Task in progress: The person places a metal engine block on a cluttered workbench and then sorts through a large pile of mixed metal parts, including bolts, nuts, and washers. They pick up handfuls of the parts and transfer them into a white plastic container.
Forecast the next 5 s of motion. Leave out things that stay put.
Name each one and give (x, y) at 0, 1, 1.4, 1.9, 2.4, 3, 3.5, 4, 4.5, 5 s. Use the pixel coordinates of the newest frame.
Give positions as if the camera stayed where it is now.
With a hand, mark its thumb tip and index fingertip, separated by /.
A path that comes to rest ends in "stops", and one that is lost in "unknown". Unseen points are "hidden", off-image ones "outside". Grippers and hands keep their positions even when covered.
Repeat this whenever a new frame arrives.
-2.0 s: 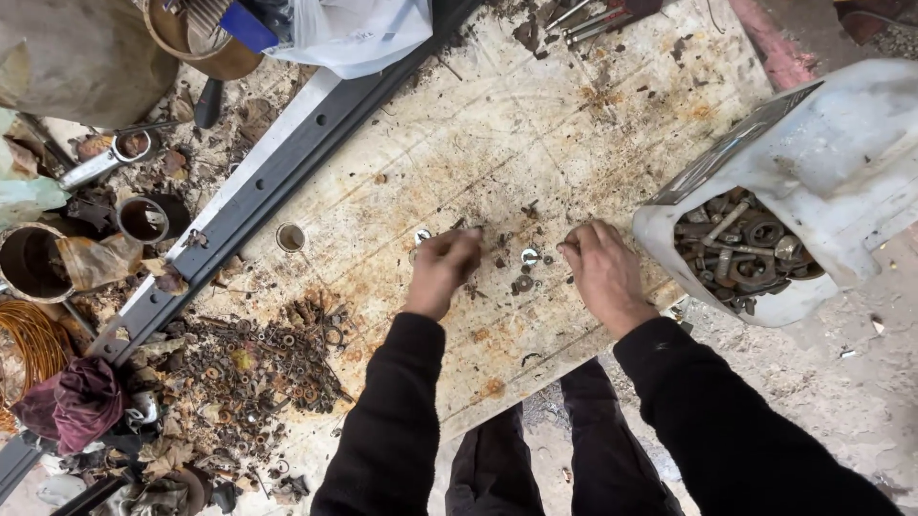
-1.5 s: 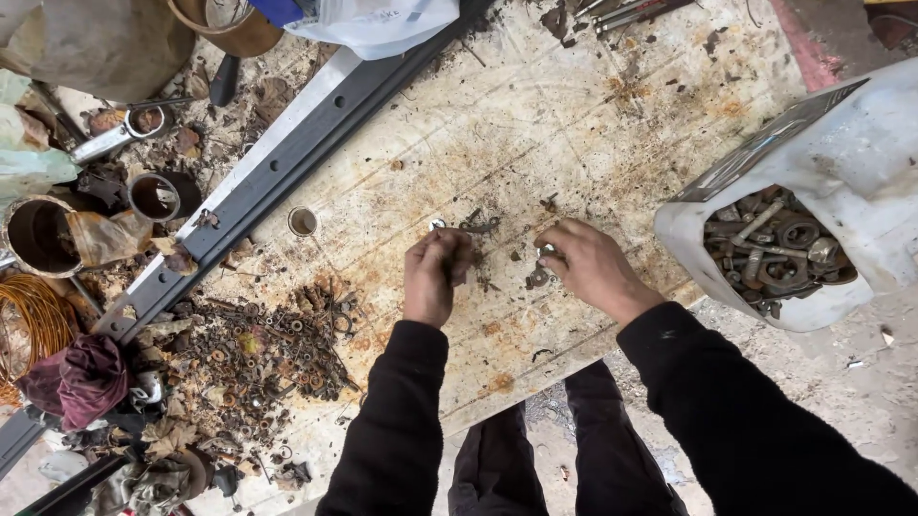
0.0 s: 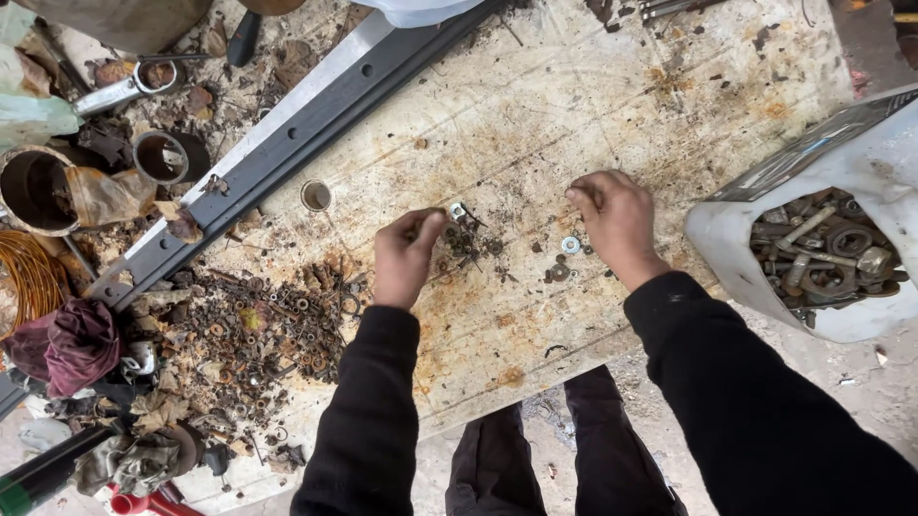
handful of rusty nuts and washers: hidden hidden hidden hidden hidden (413, 292) (449, 297) (485, 303) (521, 308) (534, 291)
left hand: (436, 218)/(442, 213) (451, 245)/(443, 226) (455, 242)/(447, 229) (416, 266)/(424, 262) (459, 266)/(456, 247) (431, 277)/(433, 273) (446, 276)/(439, 270) (499, 296)/(510, 298) (528, 284)/(542, 292) (539, 264)/(546, 273)
right hand: (572, 192)/(576, 192) (470, 240)/(477, 226) (482, 239)/(483, 244) (472, 276)/(475, 250) (473, 274)/(471, 250) (470, 269)/(478, 265) (532, 329)/(532, 337) (563, 287)/(568, 270) (621, 284)/(613, 309) (596, 278)/(588, 280)

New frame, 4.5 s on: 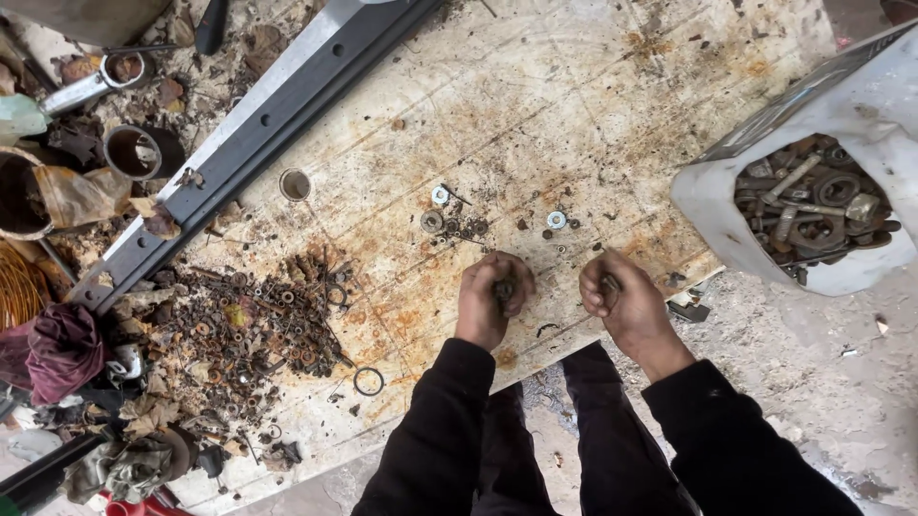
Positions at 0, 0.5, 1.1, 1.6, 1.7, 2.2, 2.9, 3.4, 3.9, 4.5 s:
shiny silver washer: (555, 219) (555, 219) (552, 217) (499, 260) hidden hidden hidden hidden hidden hidden
handful of rusty nuts and washers: (503, 290) (514, 270) (502, 269) (490, 267) (497, 254) (592, 234) (788, 192) hidden hidden hidden
handful of rusty washers: (610, 290) hidden hidden (615, 258) (608, 260) (688, 267) (830, 279) hidden hidden hidden
left hand: (509, 264)/(524, 272) (518, 242)/(525, 251) (560, 218)/(549, 202) (501, 234)/(509, 249) (510, 218)/(519, 223) (536, 195)/(534, 201) (794, 181)/(805, 164) (791, 281)/(871, 201) (688, 81)/(700, 67) (775, 187)/(749, 136)
right hand: (602, 257)/(595, 283) (578, 254)/(570, 257) (571, 229)/(578, 215) (613, 235)/(601, 252) (612, 231)/(595, 257) (557, 213)/(563, 206) (869, 276)/(852, 249) (901, 276)/(876, 242) (884, 304)/(881, 256) (916, 152)/(914, 122)

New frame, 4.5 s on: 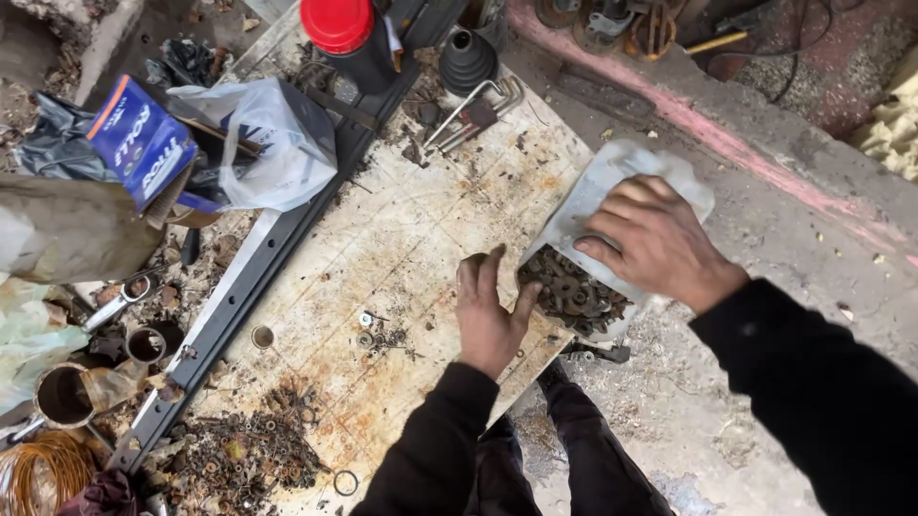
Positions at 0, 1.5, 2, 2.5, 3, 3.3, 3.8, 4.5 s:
shiny silver washer: (366, 320) (366, 320) (366, 320) (363, 317) (333, 382) hidden hidden hidden
left hand: (531, 281)/(507, 252) (341, 360)/(335, 354) (371, 359)/(367, 355) (354, 324)/(349, 318) (330, 355)/(334, 352) (359, 339)/(358, 332) (372, 359)/(373, 354) (376, 357)/(374, 348)
right hand: (585, 249)/(592, 225) (393, 341)/(391, 328) (384, 345)/(383, 335) (383, 350)/(383, 338) (386, 349)/(388, 344) (394, 344)/(393, 330) (412, 363)/(413, 363) (454, 380)/(458, 399)

